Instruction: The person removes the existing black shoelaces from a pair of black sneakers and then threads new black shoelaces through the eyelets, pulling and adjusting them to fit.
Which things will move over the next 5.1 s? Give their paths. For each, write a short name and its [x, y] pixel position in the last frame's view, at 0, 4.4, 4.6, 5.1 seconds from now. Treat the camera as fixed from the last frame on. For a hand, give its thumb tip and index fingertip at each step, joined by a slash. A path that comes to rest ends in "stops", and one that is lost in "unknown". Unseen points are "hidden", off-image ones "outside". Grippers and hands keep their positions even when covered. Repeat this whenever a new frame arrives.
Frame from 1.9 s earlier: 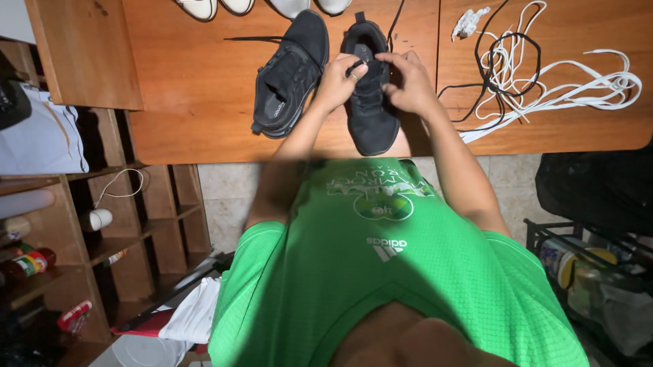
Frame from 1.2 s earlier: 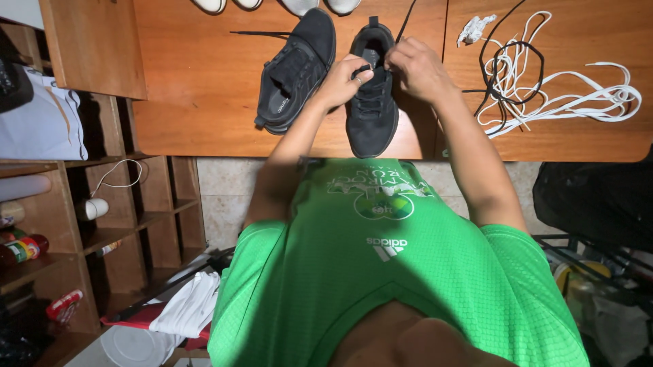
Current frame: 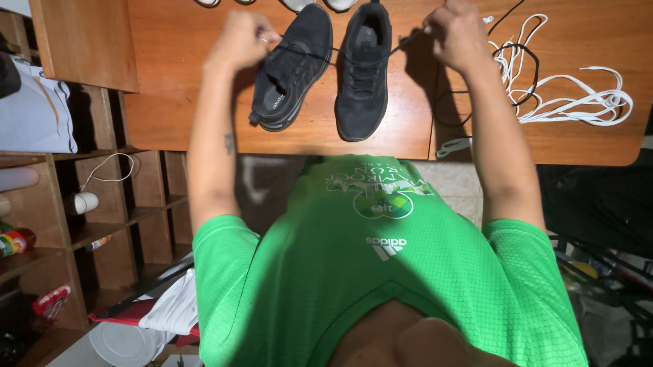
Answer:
black shoelace: [363, 63] [377, 21] [376, 22] [374, 49]
left hand: [273, 35]/[272, 34] outside [301, 4]/[302, 5] [271, 41]/[272, 35]

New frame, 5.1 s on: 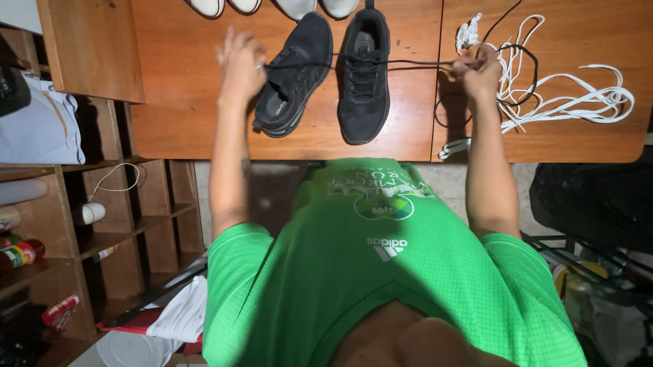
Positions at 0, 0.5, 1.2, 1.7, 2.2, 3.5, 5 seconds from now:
black shoelace: [364, 64] [367, 65] [366, 62] [365, 61] [375, 59] [370, 64] [365, 79]
left hand: [263, 60]/[265, 54] [350, 61]/[352, 55] [340, 62]/[345, 58] [324, 56]/[323, 61] [375, 51]/[386, 40] [365, 56]/[367, 53] [343, 94]/[338, 69]
right hand: [460, 63]/[475, 45] [386, 67]/[389, 59] [393, 62]/[392, 57] [414, 55]/[413, 63] [386, 44]/[384, 31] [379, 63]/[382, 62] [382, 101]/[382, 98]

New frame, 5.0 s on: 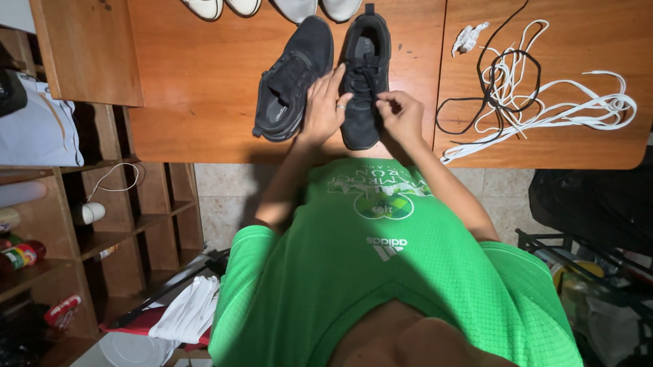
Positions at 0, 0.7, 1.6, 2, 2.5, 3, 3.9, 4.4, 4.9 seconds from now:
black sneaker: [364, 84] [364, 84] [374, 68] [393, 68] [377, 62] [382, 64] [384, 57] [376, 64] [395, 66]
black shoelace: [365, 80] [369, 64] [366, 58] [394, 70] [386, 78] [387, 69] [381, 60] [354, 71] [376, 74]
left hand: [344, 95]/[339, 70] [346, 77]/[353, 62] [365, 132]/[338, 87] [349, 109]/[343, 66] [346, 77]/[346, 47] [360, 86]/[355, 63] [362, 70]/[361, 50] [339, 78]/[336, 56] [372, 80]/[363, 68]
right hand: [383, 102]/[382, 99] [397, 72]/[393, 68] [382, 41]/[387, 49] [418, 50]/[416, 49] [408, 91]/[403, 89] [422, 99]/[419, 79] [395, 89]/[410, 69] [402, 78]/[389, 64] [400, 94]/[389, 59]

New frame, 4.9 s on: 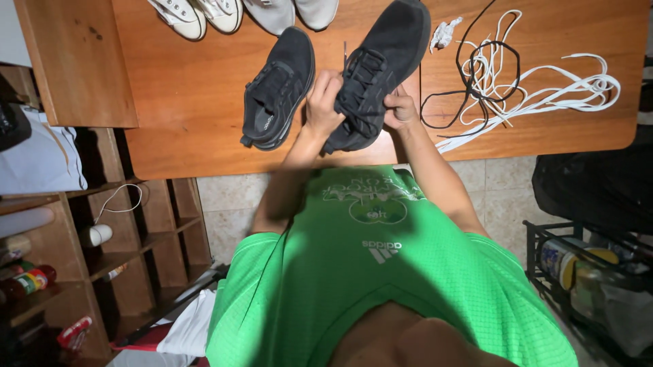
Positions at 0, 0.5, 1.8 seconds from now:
black sneaker: [374, 75] [359, 73] [359, 77]
left hand: [354, 90]/[344, 80] [340, 72]/[343, 59] [330, 125]/[308, 102]
right hand: [385, 101]/[372, 67] [402, 78]/[402, 60] [406, 55]/[413, 33]

